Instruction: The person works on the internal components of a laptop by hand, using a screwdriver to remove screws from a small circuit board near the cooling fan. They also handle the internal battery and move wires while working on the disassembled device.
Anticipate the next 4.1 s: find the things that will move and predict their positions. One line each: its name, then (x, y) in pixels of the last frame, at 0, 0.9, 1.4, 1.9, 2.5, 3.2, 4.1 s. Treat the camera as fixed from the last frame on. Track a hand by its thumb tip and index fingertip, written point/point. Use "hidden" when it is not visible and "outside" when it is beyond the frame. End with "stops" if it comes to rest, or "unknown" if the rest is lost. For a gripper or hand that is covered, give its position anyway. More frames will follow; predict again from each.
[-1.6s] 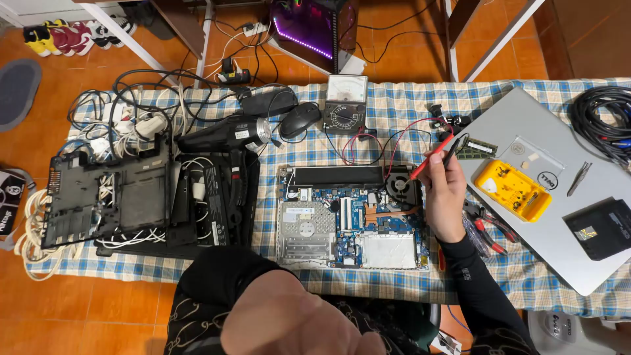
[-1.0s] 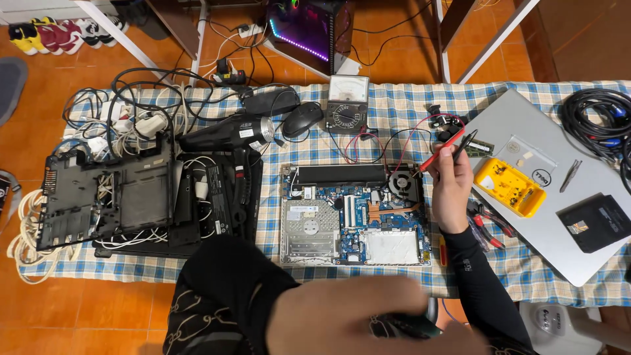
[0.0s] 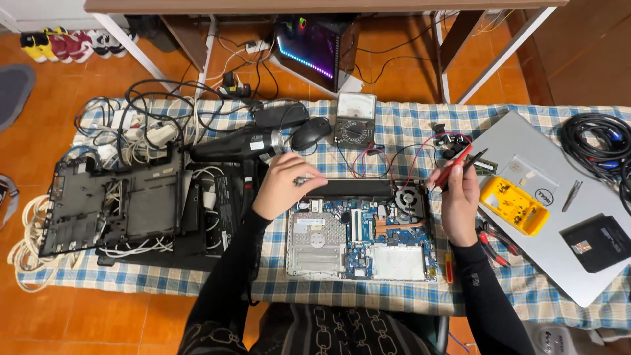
red and black multimeter probes: (459, 164) (451, 151) (463, 152) (486, 145) (426, 120) (397, 139) (390, 148)
left hand: (325, 184)/(320, 178) (324, 201)/(318, 179) (324, 200)/(319, 177) (327, 199)/(323, 178) (325, 200)/(320, 181) (325, 201)/(318, 181) (321, 197)/(316, 183)
right hand: (458, 168)/(446, 166) (444, 165)/(437, 157) (454, 163)/(449, 156) (476, 155)/(468, 153) (419, 132)/(417, 133) (395, 151)/(400, 141) (396, 176)/(404, 166)

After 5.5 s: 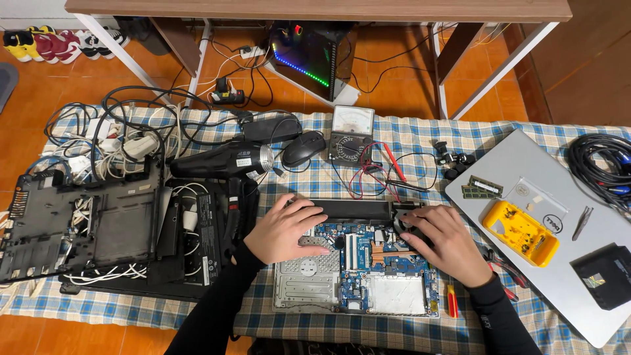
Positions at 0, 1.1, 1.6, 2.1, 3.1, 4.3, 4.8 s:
left hand: (325, 255)/(321, 219) (325, 253)/(321, 221) (325, 253)/(321, 223) (325, 252)/(321, 224) (331, 266)/(332, 217) (333, 261)/(338, 224) (334, 265)/(340, 225)

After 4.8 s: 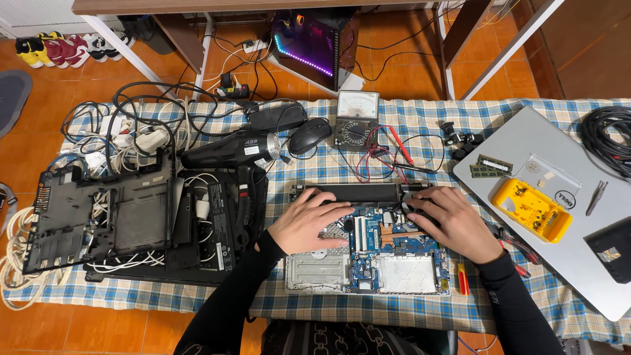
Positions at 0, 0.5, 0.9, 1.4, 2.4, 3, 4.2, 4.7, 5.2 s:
left hand: (346, 246)/(350, 207) (346, 249)/(352, 206) (346, 252)/(352, 208) (351, 250)/(351, 195) (312, 198)/(303, 194) (297, 235)/(299, 208) (301, 227)/(296, 212) (299, 223)/(294, 208) (297, 220)/(292, 206)
right hand: (412, 221)/(410, 201) (413, 220)/(410, 202) (413, 221)/(410, 202) (414, 219)/(412, 200) (386, 226)/(383, 207) (383, 230)/(377, 217) (483, 273)/(495, 266) (439, 257)/(449, 244) (442, 253)/(451, 252)

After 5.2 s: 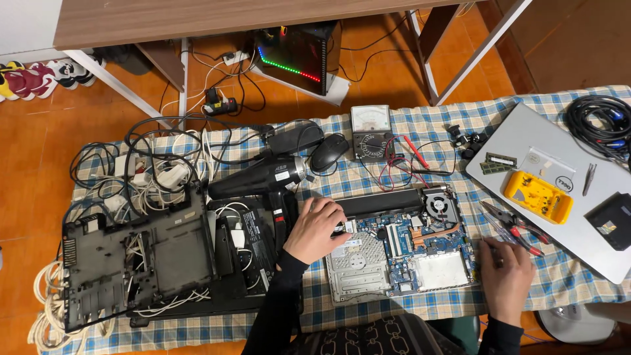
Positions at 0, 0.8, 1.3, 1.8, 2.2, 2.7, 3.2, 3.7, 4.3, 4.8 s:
red and yellow screwdriver: hidden (548, 256) (555, 258) (532, 235) (484, 228) (439, 226) (416, 210) (404, 204) (406, 205) (407, 209)
right hand: (482, 246)/(488, 244) (561, 266)/(568, 267) (591, 261)/(575, 256) (564, 242)/(558, 229) (499, 234)/(506, 216) (450, 231)/(453, 215) (427, 214)/(430, 199) (413, 208)/(418, 193) (414, 207)/(419, 193) (416, 212)/(420, 197)

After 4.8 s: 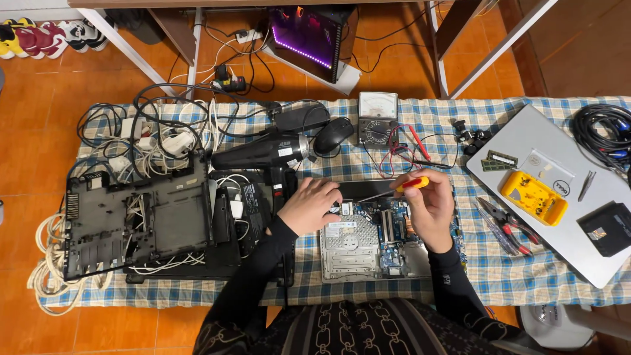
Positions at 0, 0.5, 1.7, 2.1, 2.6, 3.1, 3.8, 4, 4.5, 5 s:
red and yellow screwdriver: (400, 188) (393, 185) (393, 179) (387, 175) (381, 183) (370, 193) (364, 199) stops
left hand: (338, 220)/(335, 202) (340, 217)/(335, 202) (337, 211)/(332, 196) (339, 206)/(334, 191) (339, 208)/(334, 193) (339, 215)/(336, 199) stops
right hand: (408, 190)/(413, 177) (406, 188)/(406, 170) (404, 178)/(405, 163) (395, 176)/(393, 162) (389, 184)/(384, 168) (372, 196)/(365, 180) (362, 208)/(355, 192) (365, 203)/(356, 188) stops

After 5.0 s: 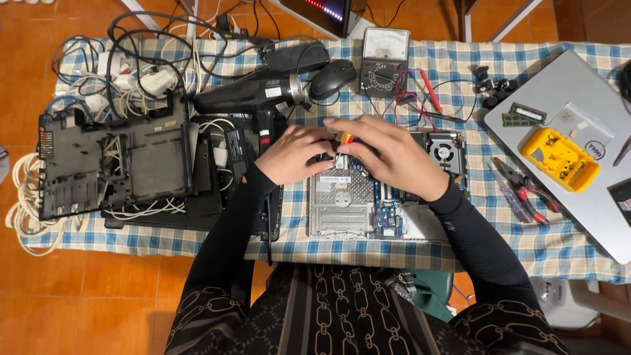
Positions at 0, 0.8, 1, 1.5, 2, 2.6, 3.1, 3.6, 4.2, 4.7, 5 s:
red and yellow screwdriver: (344, 143) (350, 138) (351, 137) (356, 135) (355, 135) (356, 131) (356, 132) (353, 132) (350, 131) (345, 142) (343, 149)
right hand: (342, 154)/(330, 125) (350, 146)/(338, 119) (350, 147)/(339, 120) (353, 145)/(344, 116) (355, 144)/(346, 115) (354, 138)/(349, 110) (354, 138)/(349, 111) (353, 137)/(347, 111) (348, 136)/(344, 111) (338, 152)/(335, 133) (337, 154)/(327, 146)

